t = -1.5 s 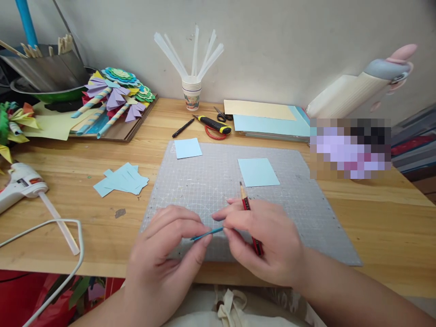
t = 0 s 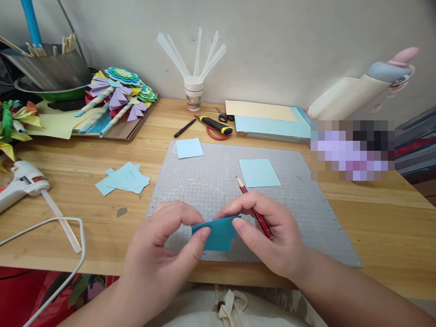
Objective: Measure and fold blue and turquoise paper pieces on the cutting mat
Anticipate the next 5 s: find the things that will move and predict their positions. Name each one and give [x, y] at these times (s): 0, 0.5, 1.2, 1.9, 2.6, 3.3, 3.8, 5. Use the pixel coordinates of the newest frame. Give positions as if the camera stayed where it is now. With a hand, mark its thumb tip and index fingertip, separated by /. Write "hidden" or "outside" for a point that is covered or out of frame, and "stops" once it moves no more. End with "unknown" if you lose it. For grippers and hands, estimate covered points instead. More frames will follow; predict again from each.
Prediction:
red and black pencil: [255, 209] [257, 214] [236, 210] [236, 193] [237, 196] [241, 206] [250, 213] [248, 217]
turquoise paper rectangle: [217, 233] [215, 234] [213, 224] [211, 207] [213, 210] [212, 208] [224, 213] [215, 224]
small turquoise paper square: hidden hidden hidden hidden hidden [184, 205] [186, 206] [188, 181]
left hand: [203, 229]/[204, 234] [199, 235]/[204, 242] [213, 237]/[210, 201] [188, 213]/[193, 199] [188, 212]/[196, 195] [190, 232]/[193, 203] [186, 225]/[190, 200] [173, 214]/[178, 209]
right hand: [235, 220]/[229, 221] [243, 220]/[236, 227] [221, 223]/[228, 230] [226, 197]/[231, 198] [235, 198]/[234, 198] [234, 208]/[236, 209] [243, 213]/[248, 216] [233, 219]/[241, 228]

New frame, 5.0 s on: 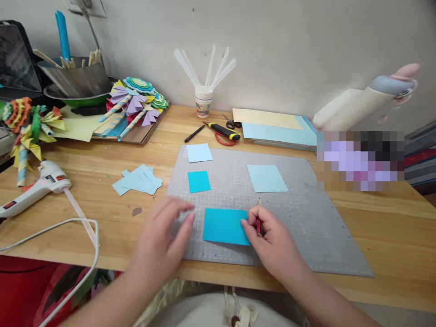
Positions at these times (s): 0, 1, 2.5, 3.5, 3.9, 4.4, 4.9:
red and black pencil: [259, 220] [216, 229] [210, 222] [213, 221] [215, 221] [215, 218] [214, 217]
turquoise paper rectangle: [227, 226] [184, 235] [179, 240] [184, 241] stops
left hand: [189, 214]/[193, 210] [153, 273]/[160, 250] [147, 267]/[156, 260] [152, 270]/[163, 255] [152, 271]/[163, 255] [150, 269]/[163, 253] [152, 270]/[165, 252]
right hand: [244, 222]/[253, 231] [203, 232]/[209, 241] [198, 234]/[205, 233] [201, 232]/[208, 236] [202, 231]/[210, 234] [202, 226]/[210, 231] [201, 225]/[208, 229]

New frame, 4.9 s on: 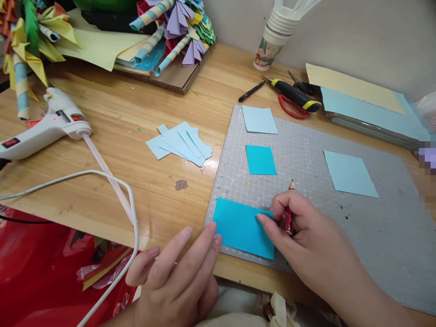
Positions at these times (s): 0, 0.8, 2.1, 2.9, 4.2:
red and black pencil: [290, 211] [287, 211] [318, 224] [283, 263] [282, 263]
left hand: [203, 261]/[219, 242] [213, 259]/[221, 244] [236, 245]/[240, 245] [241, 230]/[229, 235] [240, 231]/[229, 235]
right hand: [264, 216]/[278, 224] [264, 219]/[276, 232] [294, 217]/[297, 229] [262, 261]/[271, 270] [262, 262]/[274, 275]

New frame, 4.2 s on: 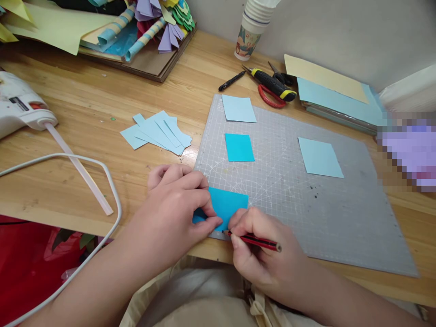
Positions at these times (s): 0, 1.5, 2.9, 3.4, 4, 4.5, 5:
red and black pencil: [253, 240] [344, 237] [301, 181] stops
turquoise paper rectangle: [223, 208] [301, 223] [283, 200] stops
left hand: [218, 216]/[206, 220] [290, 238]/[294, 242] [274, 243]/[282, 213] [274, 243]/[279, 214] stops
right hand: [237, 241]/[245, 251] [318, 241]/[350, 260] [285, 192]/[289, 189] stops

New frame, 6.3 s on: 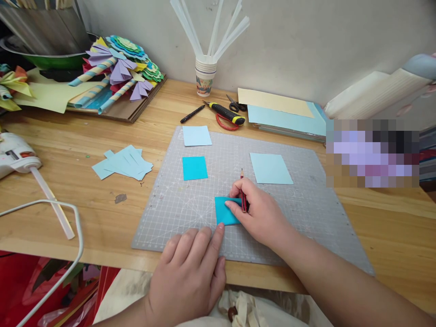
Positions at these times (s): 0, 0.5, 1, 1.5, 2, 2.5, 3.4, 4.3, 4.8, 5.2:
red and black pencil: [243, 193] [243, 193] [248, 193] [244, 196] [244, 194] [242, 194] [242, 194] [242, 193] [242, 193] [270, 187]
right hand: [232, 201]/[234, 199] [232, 202]/[233, 199] [235, 202]/[238, 198] [233, 203]/[235, 201] [234, 202]/[236, 199] [233, 203]/[235, 200] [234, 203]/[235, 200] [233, 202]/[234, 199] [233, 202]/[234, 199] [250, 197]/[254, 192]

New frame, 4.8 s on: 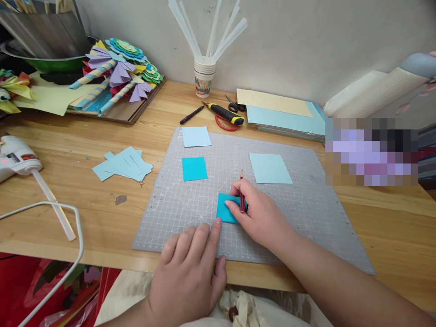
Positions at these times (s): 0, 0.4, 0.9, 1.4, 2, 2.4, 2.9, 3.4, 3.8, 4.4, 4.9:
red and black pencil: [242, 193] [269, 187] [234, 254] [249, 258] [257, 257] [262, 254] [257, 198] [269, 181] [258, 187] [262, 187] [265, 182]
turquoise paper rectangle: [230, 208] [232, 208] [233, 208] [232, 209] [233, 208] [233, 209] [235, 209] [244, 199] [241, 202] [242, 202] [238, 198]
left hand: [220, 253]/[220, 223] [216, 249]/[219, 223] [212, 248]/[219, 228] [215, 249]/[219, 225] [231, 243]/[238, 223] [208, 228]/[214, 222] [227, 223]/[234, 214] [236, 196]/[231, 202] [247, 186]/[234, 192] [243, 185]/[230, 195] [238, 191]/[229, 195]
right hand: [233, 202]/[234, 199] [249, 197]/[253, 192] [234, 266]/[223, 259] [255, 271]/[239, 239] [263, 264]/[244, 233] [270, 263]/[245, 230] [247, 207]/[250, 200] [268, 166]/[263, 181] [242, 193]/[249, 201] [247, 193]/[251, 203] [252, 194]/[253, 198]

